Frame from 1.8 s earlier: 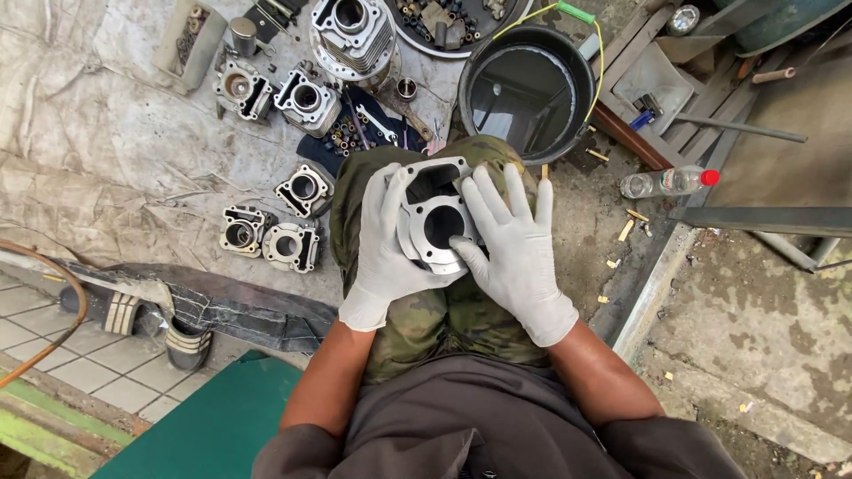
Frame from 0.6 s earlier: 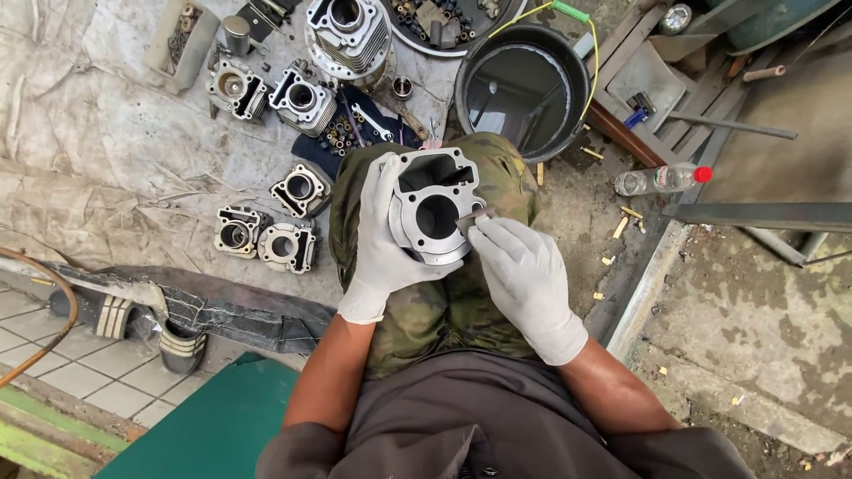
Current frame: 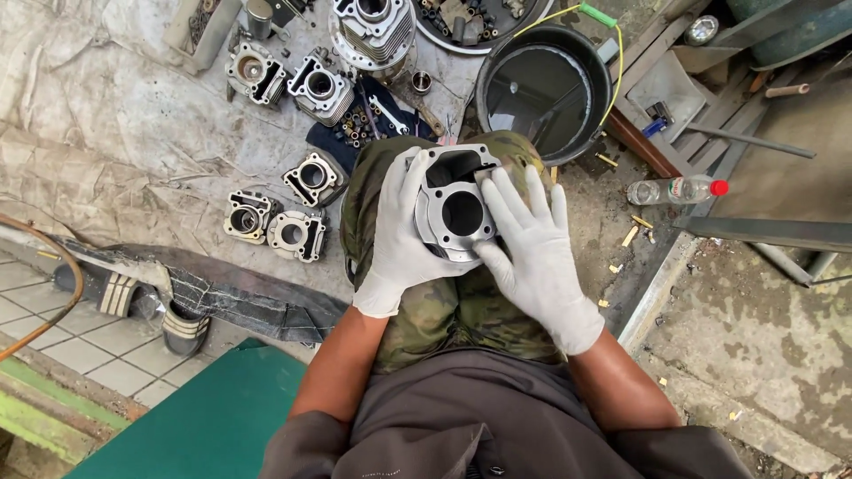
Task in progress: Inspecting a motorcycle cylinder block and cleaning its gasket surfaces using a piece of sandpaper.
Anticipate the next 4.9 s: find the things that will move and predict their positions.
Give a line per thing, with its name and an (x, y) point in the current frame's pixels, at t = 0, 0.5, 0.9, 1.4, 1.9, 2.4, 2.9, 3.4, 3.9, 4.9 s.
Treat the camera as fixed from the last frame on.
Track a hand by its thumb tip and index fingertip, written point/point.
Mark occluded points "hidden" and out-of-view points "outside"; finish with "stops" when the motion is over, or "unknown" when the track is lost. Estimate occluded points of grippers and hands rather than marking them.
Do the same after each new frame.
finned motorcycle cylinder block: (457, 204) (460, 199) (462, 201) (466, 203) (466, 202) (462, 198) (467, 205) (462, 196) (455, 194) (350, 238)
small piece of gray sandpaper: (485, 174) (486, 200) (489, 206) (488, 204) (492, 167) (489, 189) (493, 218) (495, 225) (497, 233) (463, 233)
left hand: (487, 255)/(420, 153) (485, 249)/(418, 154) (486, 255)/(422, 156) (491, 253)/(435, 158) (490, 245)/(436, 156) (481, 254)/(429, 152) (491, 252)/(438, 160) (488, 245)/(428, 157) (479, 244)/(402, 151) (393, 275)/(281, 207)
right hand: (474, 243)/(487, 181) (469, 279)/(486, 213) (471, 282)/(486, 220) (470, 276)/(485, 215) (472, 233)/(492, 171) (470, 257)/(486, 196) (474, 283)/(488, 227) (449, 270)/(459, 216) (499, 253)/(503, 246) (487, 221)/(471, 212)

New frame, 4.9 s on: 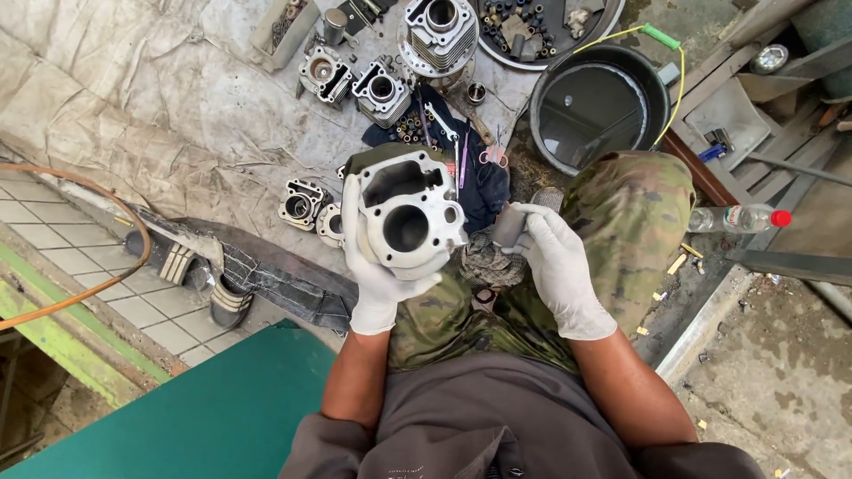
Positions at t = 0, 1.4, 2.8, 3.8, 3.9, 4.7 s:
finned motorcycle cylinder block: (406, 213) (365, 201) (396, 195) stops
small piece of gray sandpaper: (509, 226) (489, 248) hidden hidden hidden hidden
left hand: (443, 250)/(347, 179) (296, 242)/(338, 198) (335, 195)/(331, 182) (338, 199)/(336, 184) (339, 200)/(336, 185) (338, 193)/(338, 175)
right hand: (534, 216)/(518, 207) (492, 254)/(493, 243) (426, 273)/(417, 253) (440, 264)/(421, 252) (440, 269)/(418, 250) (454, 289)/(409, 254)

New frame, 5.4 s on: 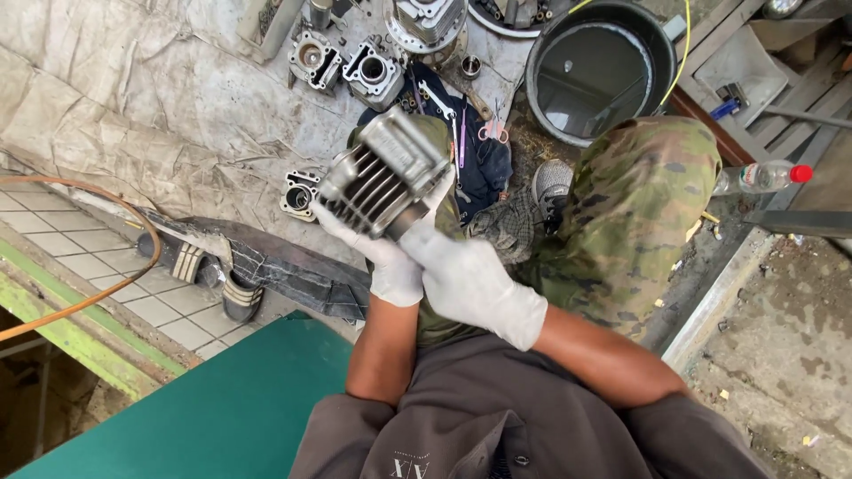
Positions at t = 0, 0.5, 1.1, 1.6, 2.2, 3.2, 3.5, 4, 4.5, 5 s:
finned motorcycle cylinder block: (383, 176) (374, 179) (388, 174) (384, 180) (377, 178) (396, 179) (394, 181) (381, 181) (396, 185) (414, 161)
left hand: (320, 180)/(324, 161) (314, 182)/(318, 162) (320, 183)/(325, 161) (316, 187)/(322, 162) (318, 192)/(322, 165) (335, 205)/(333, 165) (335, 201)/(349, 152) (334, 202)/(381, 145) (336, 210)/(418, 159) (327, 200)/(429, 152)
right hand: (426, 261)/(406, 249) (451, 273)/(402, 240) (424, 249)/(408, 241) (436, 273)/(409, 246) (446, 264)/(398, 230) (429, 257)/(411, 248) (437, 256)/(414, 235) (431, 264)/(398, 239) (407, 245)/(397, 230) (431, 224)/(423, 199)

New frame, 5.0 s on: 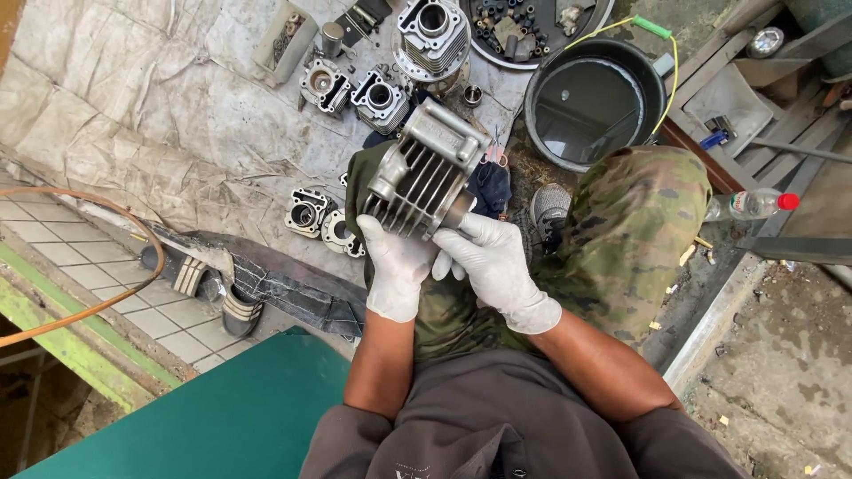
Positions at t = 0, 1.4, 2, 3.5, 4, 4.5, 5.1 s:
finned motorcycle cylinder block: (423, 173) (394, 180) (399, 183) (390, 210) stops
left hand: (341, 206)/(438, 165) (346, 192)/(374, 176) (355, 190)/(389, 172) (394, 228)/(417, 214) (389, 224)/(427, 223) (383, 234)/(417, 223) (390, 234)/(403, 214)
right hand: (437, 233)/(430, 209) (454, 267)/(420, 233) (432, 277)/(410, 231) (444, 231)/(412, 226) (439, 268)/(411, 253) (443, 270)/(397, 238) (434, 278)/(390, 245)

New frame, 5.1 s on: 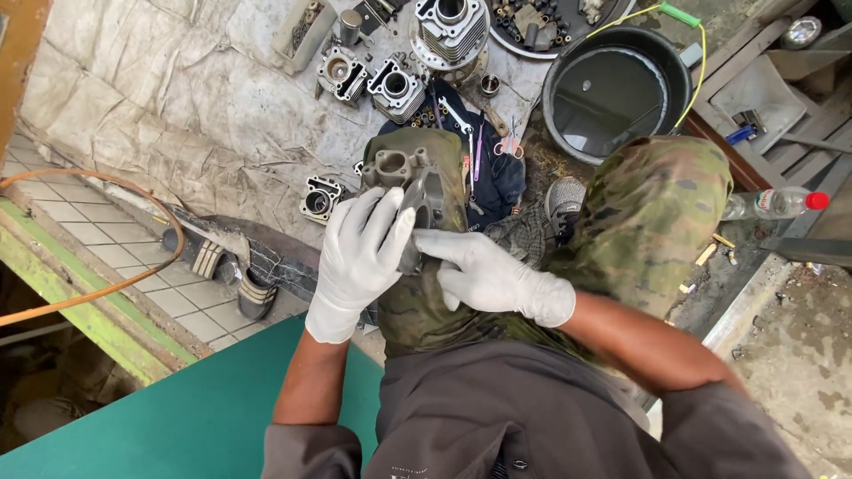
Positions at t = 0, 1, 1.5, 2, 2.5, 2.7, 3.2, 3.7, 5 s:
finned motorcycle cylinder block: (402, 202) (403, 203) (328, 196) (354, 127) (325, 122) (318, 126) (317, 127) (330, 121) (372, 97)
small piece of gray sandpaper: hidden hidden (513, 140) (451, 209) stops
left hand: (402, 226)/(416, 206) (408, 227)/(422, 213) (364, 221)/(244, 174) (345, 137)/(292, 90) (314, 115)/(272, 104) (307, 122)/(268, 114) (307, 122)/(266, 112) (319, 117)/(280, 103) (371, 96)/(323, 74)
right hand: (446, 272)/(402, 238) (442, 231)/(429, 216) (527, 147)/(527, 131) (524, 225)/(522, 225) (481, 220)/(479, 220) (478, 221)/(475, 220) (473, 212)/(470, 206) (509, 244)/(512, 250) (510, 225)/(522, 232)

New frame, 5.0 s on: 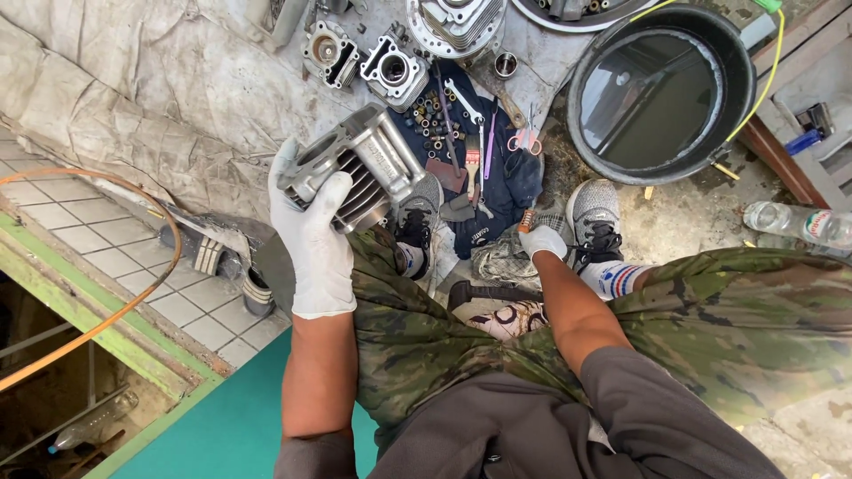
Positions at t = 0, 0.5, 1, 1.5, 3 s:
finned motorcycle cylinder block: (351, 169) (371, 164) (414, 181) (416, 174) (414, 266)
orange-handled metal blade tool: (527, 220) (527, 220) (528, 219) (543, 195) (530, 198)
left hand: (349, 173)/(290, 144) (416, 216)/(287, 144) (449, 226)/(338, 159) (450, 210)/(341, 146) (458, 283)/(351, 230)
right hand: (520, 233)/(533, 236) (516, 239)/(530, 240) (516, 235)/(533, 234) (525, 232)/(538, 229) (527, 231)/(538, 216)

